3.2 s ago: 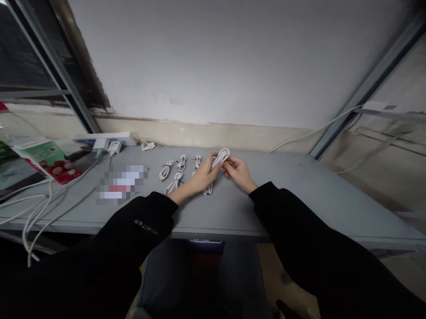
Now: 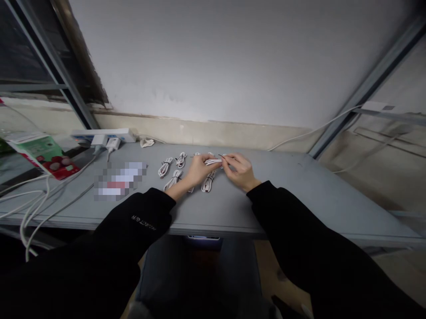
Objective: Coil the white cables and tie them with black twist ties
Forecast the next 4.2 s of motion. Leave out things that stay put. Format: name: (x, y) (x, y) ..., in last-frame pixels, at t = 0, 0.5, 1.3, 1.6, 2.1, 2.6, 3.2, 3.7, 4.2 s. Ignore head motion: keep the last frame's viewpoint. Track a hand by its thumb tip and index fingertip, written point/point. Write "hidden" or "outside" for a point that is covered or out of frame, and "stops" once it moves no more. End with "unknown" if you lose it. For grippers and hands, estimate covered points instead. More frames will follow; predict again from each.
coiled white cable: (214, 162) (213, 163) (223, 165) (227, 164) (228, 166) (227, 164) (229, 165) (218, 159) (233, 170)
black twist tie: (221, 156) (221, 156) (222, 157) (225, 161) hidden hidden hidden (220, 156) (232, 162)
left hand: (223, 162)/(221, 162) (221, 163)/(222, 162) (223, 166)/(224, 165) (220, 167)/(225, 165) (221, 169)/(229, 166) (222, 167)/(227, 161) (221, 165)/(226, 164) (219, 160)/(220, 158) (221, 164)/(221, 162)
right hand: (224, 159)/(219, 161) (222, 159)/(217, 161) (221, 156)/(220, 160) (222, 157)/(222, 160) (223, 160)/(224, 159) (222, 157)/(223, 164) (221, 157)/(227, 166) (221, 155)/(220, 158) (227, 157)/(230, 165)

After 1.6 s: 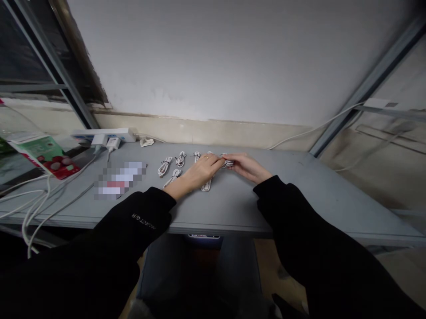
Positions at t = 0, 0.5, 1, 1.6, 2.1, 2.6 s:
coiled white cable: (226, 163) (227, 164) (227, 163) (229, 164) (218, 158) (233, 168)
left hand: (220, 166)/(225, 164) (221, 168)/(229, 165) (221, 165)/(227, 160) (221, 163)/(226, 163) (219, 159)/(219, 157) (221, 163)/(221, 161)
right hand: (221, 156)/(221, 159) (223, 159)/(224, 158) (222, 155)/(223, 163) (221, 155)/(227, 165) (220, 153)/(219, 157) (227, 156)/(230, 164)

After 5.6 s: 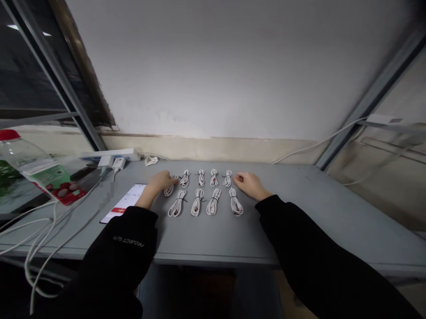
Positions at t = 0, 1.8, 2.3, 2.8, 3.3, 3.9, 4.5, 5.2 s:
coiled white cable: (170, 187) (218, 181) (219, 180) (219, 181) (217, 181) (218, 181) (217, 179) (215, 177)
right hand: (235, 178)/(242, 183) (222, 184)/(221, 179) (222, 183)/(214, 177) (222, 183)/(216, 179) (221, 184)/(217, 182) (222, 184)/(220, 183) (223, 181)/(220, 180) (225, 179)/(223, 182)

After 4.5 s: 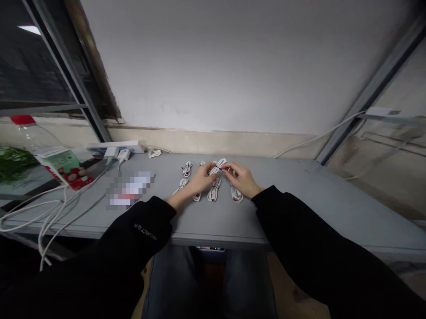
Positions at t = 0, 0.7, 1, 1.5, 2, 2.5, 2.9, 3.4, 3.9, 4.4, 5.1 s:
left hand: (217, 174)/(220, 169) (215, 171)/(216, 167) (217, 170)/(218, 166) (218, 172)/(220, 167) (219, 170)/(220, 172) (217, 166)/(217, 170) (221, 162)/(220, 171) (221, 165)/(222, 171) (217, 162)/(219, 171) (219, 165)/(219, 171) (214, 156)/(217, 171)

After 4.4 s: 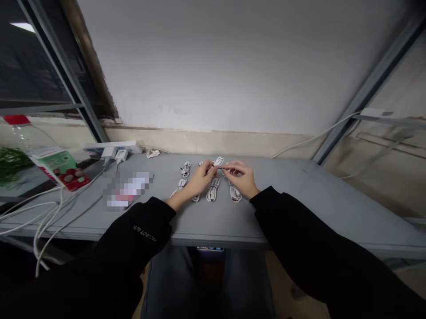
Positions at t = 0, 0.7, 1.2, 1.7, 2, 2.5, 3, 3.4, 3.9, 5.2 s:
coiled white cable: (216, 166) (213, 168) (205, 165) (177, 161) (174, 164) (172, 170) hidden hidden hidden (166, 175)
coiled white cable: (186, 169) (186, 169) (186, 169) (186, 169) (186, 169) (186, 169) (186, 169) (186, 169) (186, 169) (185, 159)
black twist tie: (219, 167) (223, 167) (234, 157) (240, 164) (241, 166) stops
left hand: (219, 165)/(218, 171) (213, 156)/(216, 171) (214, 163)/(207, 167) (185, 158)/(183, 159) (177, 165)/(176, 168) (175, 169)/(171, 161) (174, 169)/(172, 167) (175, 169)/(173, 166) (176, 169)/(173, 164) (184, 164)/(184, 153)
right hand: (223, 169)/(221, 169) (225, 167)/(225, 168) (238, 159)/(237, 161) (244, 168)/(242, 169) (245, 170)/(243, 170) (246, 170)/(245, 169) (244, 170)/(241, 163) (243, 172)/(238, 169) (244, 171)/(240, 170) (244, 170)/(242, 166)

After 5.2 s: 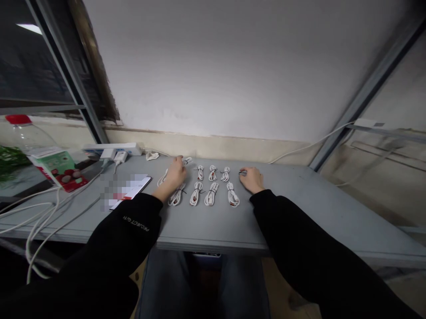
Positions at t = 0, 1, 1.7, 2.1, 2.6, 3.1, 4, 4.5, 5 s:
coiled white cable: (184, 162) (215, 170) (212, 173) (213, 171) (214, 172) (215, 172) (214, 175) (212, 176) (189, 167)
black twist tie: hidden (215, 172) (215, 174) (218, 173) (218, 173) (221, 172) (219, 175) (228, 163) (242, 163)
left hand: (183, 168)/(184, 156) (220, 171)/(215, 178) (215, 168)/(215, 180) (217, 169)/(214, 181) (219, 171)/(215, 178) (217, 171)/(215, 173) (217, 171)/(214, 176) (218, 184)/(214, 175) (197, 164)/(195, 166)
right hand: (242, 175)/(240, 171) (218, 176)/(219, 178) (216, 178)/(212, 175) (221, 174)/(218, 174) (219, 174)/(221, 180) (222, 171)/(224, 179) (217, 177)/(214, 176) (234, 162)/(233, 164) (247, 165)/(246, 168)

